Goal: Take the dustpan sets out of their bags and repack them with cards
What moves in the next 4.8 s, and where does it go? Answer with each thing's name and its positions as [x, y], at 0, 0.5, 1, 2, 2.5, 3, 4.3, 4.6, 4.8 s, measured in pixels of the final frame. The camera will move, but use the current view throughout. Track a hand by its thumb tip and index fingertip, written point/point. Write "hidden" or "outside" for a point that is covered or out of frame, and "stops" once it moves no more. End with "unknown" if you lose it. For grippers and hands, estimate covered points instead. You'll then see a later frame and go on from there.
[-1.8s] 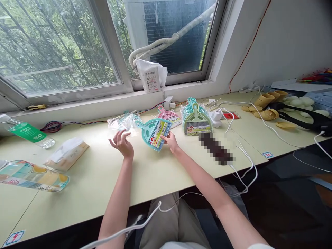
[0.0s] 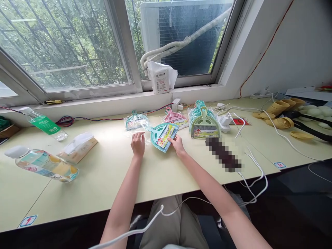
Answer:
teal dustpan and brush set with card: [163, 136] [163, 135] [167, 131] [168, 130] [166, 131] [165, 130] [155, 138] [164, 132] [166, 131]
clear plastic bag: [141, 131] [150, 127] [159, 124] [161, 126] [160, 127] [157, 129] [145, 140] [156, 129] [159, 127]
left hand: [142, 136]/[145, 133] [154, 137]/[154, 133] [159, 136]/[161, 133] [161, 143]/[169, 133] [161, 141]/[164, 139] [162, 142]/[166, 138] [158, 140]/[160, 130] [161, 139]/[156, 129] [157, 135]/[155, 131]
right hand: [167, 138]/[169, 135] [166, 138]/[167, 136] [169, 136]/[171, 135] [170, 136]/[171, 134] [168, 136]/[170, 135] [167, 137]/[168, 135] [160, 141]/[161, 139] [166, 137]/[167, 135] [169, 135]/[170, 135]

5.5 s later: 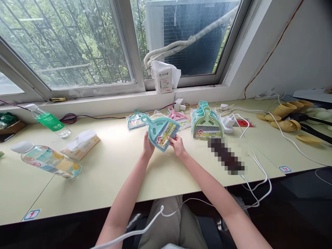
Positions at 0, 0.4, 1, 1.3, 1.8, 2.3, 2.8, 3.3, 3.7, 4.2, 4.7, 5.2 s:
teal dustpan and brush set with card: [162, 132] [164, 131] [160, 133] [167, 130] [167, 129] [160, 129] [160, 132] [164, 134] [168, 128] [167, 128] [180, 124] [181, 120]
clear plastic bag: [160, 128] [163, 129] [159, 135] [166, 131] [166, 131] [161, 132] [160, 133] [163, 134] [168, 129] [167, 129] [180, 124] [181, 120]
left hand: [149, 131]/[158, 129] [136, 132]/[155, 126] [146, 133]/[160, 130] [156, 134]/[162, 131] [163, 136]/[162, 132] [155, 138]/[153, 132] [153, 140]/[154, 139] [156, 139]/[158, 137] [162, 139]/[161, 135] [163, 138]/[161, 138] [177, 133]/[174, 132] [177, 129]/[168, 124]
right hand: [168, 136]/[169, 135] [170, 135]/[170, 133] [166, 138]/[166, 136] [170, 136]/[171, 134] [171, 135]/[171, 133] [175, 132]/[172, 134] [173, 133]/[172, 133] [173, 135]/[174, 129] [178, 132]/[181, 129] [178, 131]/[181, 126] [188, 131]/[188, 123] [186, 131]/[183, 125]

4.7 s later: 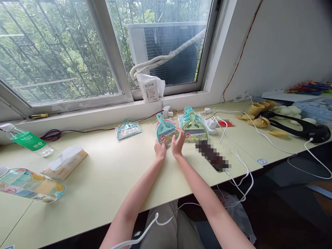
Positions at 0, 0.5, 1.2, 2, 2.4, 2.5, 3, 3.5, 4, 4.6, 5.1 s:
teal dustpan: [128, 130] [128, 130] [129, 129] [130, 158] [143, 149] [145, 145] [143, 142] [144, 147] [142, 154] [143, 151] [148, 142]
small teal brush: [128, 129] [128, 129] [129, 129] [131, 156] [143, 147] [144, 143] [144, 140] [145, 145] [143, 152] [144, 148] [149, 140]
colorful label card: [129, 133] [129, 133] [130, 132] [130, 164] [145, 155] [148, 151] [151, 145] [153, 148] [151, 153] [153, 150] [156, 144]
clear plastic bag: [128, 131] [128, 131] [129, 130] [131, 159] [143, 150] [145, 146] [142, 142] [141, 147] [135, 154] [122, 154] [100, 155]
left hand: [166, 139]/[163, 139] [166, 135]/[157, 132] [139, 136]/[132, 132] [123, 153]/[118, 148] [136, 147]/[139, 147] [137, 144]/[141, 144] [137, 148]/[140, 143] [128, 142]/[133, 143] [128, 143]/[130, 142] [121, 144]/[121, 144] [121, 144]/[115, 140]
right hand: [176, 136]/[175, 129] [174, 137]/[171, 131] [171, 138]/[165, 135] [153, 152]/[150, 149] [154, 150]/[152, 142] [155, 148]/[153, 141] [154, 145]/[155, 145] [154, 146]/[157, 143] [153, 150]/[154, 145] [155, 147]/[156, 143] [158, 142]/[160, 140]

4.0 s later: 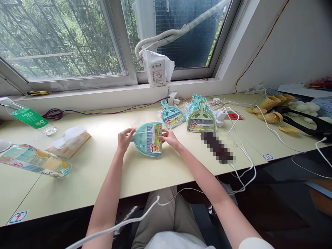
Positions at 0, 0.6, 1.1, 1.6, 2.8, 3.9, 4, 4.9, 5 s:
teal dustpan: [147, 139] [148, 136] [153, 128] [132, 128] [135, 130] [154, 146] [154, 146] [152, 144] [149, 136]
small teal brush: [148, 137] [149, 134] [154, 126] [133, 127] [182, 136] [155, 142] [155, 143] [152, 142] [148, 134]
colorful label card: [156, 139] [159, 136] [162, 130] [158, 146] [161, 156] stops
clear plastic bag: [140, 138] [126, 137] [104, 136] [106, 134] stops
left hand: [132, 127]/[133, 126] [124, 128]/[124, 128] [124, 128]/[118, 123] [120, 128]/[122, 126] [122, 126]/[126, 128] [150, 136]/[152, 134] [153, 138]/[155, 135] [148, 139]/[150, 139] [141, 133]/[144, 132]
right hand: [157, 136]/[158, 132] [160, 133]/[161, 130] [163, 129]/[165, 126] [158, 141]/[157, 129] [178, 121]/[176, 130] [160, 132]/[159, 131] [159, 132]/[160, 129] [162, 127]/[156, 130] [163, 127]/[156, 129]

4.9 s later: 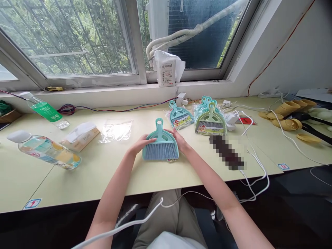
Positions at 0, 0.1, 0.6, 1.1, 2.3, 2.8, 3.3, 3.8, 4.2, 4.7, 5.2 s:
teal dustpan: [160, 145] [157, 136] [146, 130] [150, 132] [161, 136] [158, 132] [160, 132] [161, 131] [162, 132] [161, 134] [159, 136]
small teal brush: [160, 142] [157, 134] [147, 128] [151, 131] [161, 134] [159, 129] [161, 129] [162, 129] [162, 129] [161, 131] [159, 134]
colorful label card: [171, 160] [171, 160] [170, 159] [165, 160] [166, 141] [165, 136] [168, 135] [168, 134] [168, 135] [167, 136] [166, 138]
clear plastic bag: [116, 131] [116, 131] [116, 131] [116, 131] [116, 131] [116, 131] [116, 131] [125, 130] [134, 130] stops
left hand: [156, 139]/[158, 139] [149, 132]/[152, 132] [143, 131]/[142, 128] [148, 133]/[147, 129] [157, 135]/[157, 132] [157, 137]/[155, 127] [156, 135]/[154, 127] [132, 136]/[133, 131] [143, 133]/[141, 128] [144, 135]/[145, 134] [138, 135]/[139, 131]
right hand: [171, 128]/[163, 130] [172, 128]/[164, 129] [165, 147]/[161, 140] [167, 148]/[166, 146] [170, 134]/[170, 134] [174, 131]/[177, 127] [165, 135]/[166, 133] [166, 134]/[168, 132] [168, 134]/[169, 132] [167, 135]/[168, 133] [165, 137]/[167, 135]

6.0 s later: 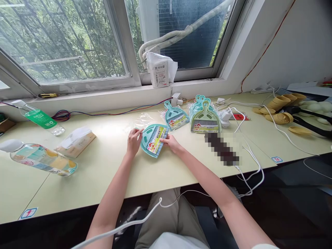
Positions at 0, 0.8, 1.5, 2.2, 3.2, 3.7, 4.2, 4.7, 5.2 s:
teal dustpan: [154, 139] [158, 130] [163, 126] [163, 127] [162, 127] [152, 125] [152, 130] [155, 132] [156, 128]
small teal brush: [154, 136] [158, 127] [163, 124] [163, 124] [161, 124] [151, 122] [152, 128] [155, 130] [155, 125]
colorful label card: [157, 140] [161, 133] [166, 130] [166, 131] [165, 133] [154, 130] [154, 134] [156, 136] [158, 133]
clear plastic bag: [139, 128] [151, 123] [158, 122] [160, 124] [161, 128] [151, 128] [153, 130] [155, 133] [156, 129]
left hand: [141, 133]/[144, 129] [142, 130]/[129, 125] [160, 139]/[162, 134] [161, 137]/[160, 132] [155, 136]/[154, 130] [143, 132]/[143, 127] [144, 135]/[146, 134] [149, 137]/[151, 135] [149, 137]/[152, 132]
right hand: [159, 139]/[159, 137] [162, 134]/[164, 133] [167, 131]/[169, 131] [167, 131]/[169, 131] [174, 126]/[173, 128] [171, 127]/[168, 129] [165, 132]/[163, 133] [169, 129]/[167, 132] [168, 129]/[170, 122]

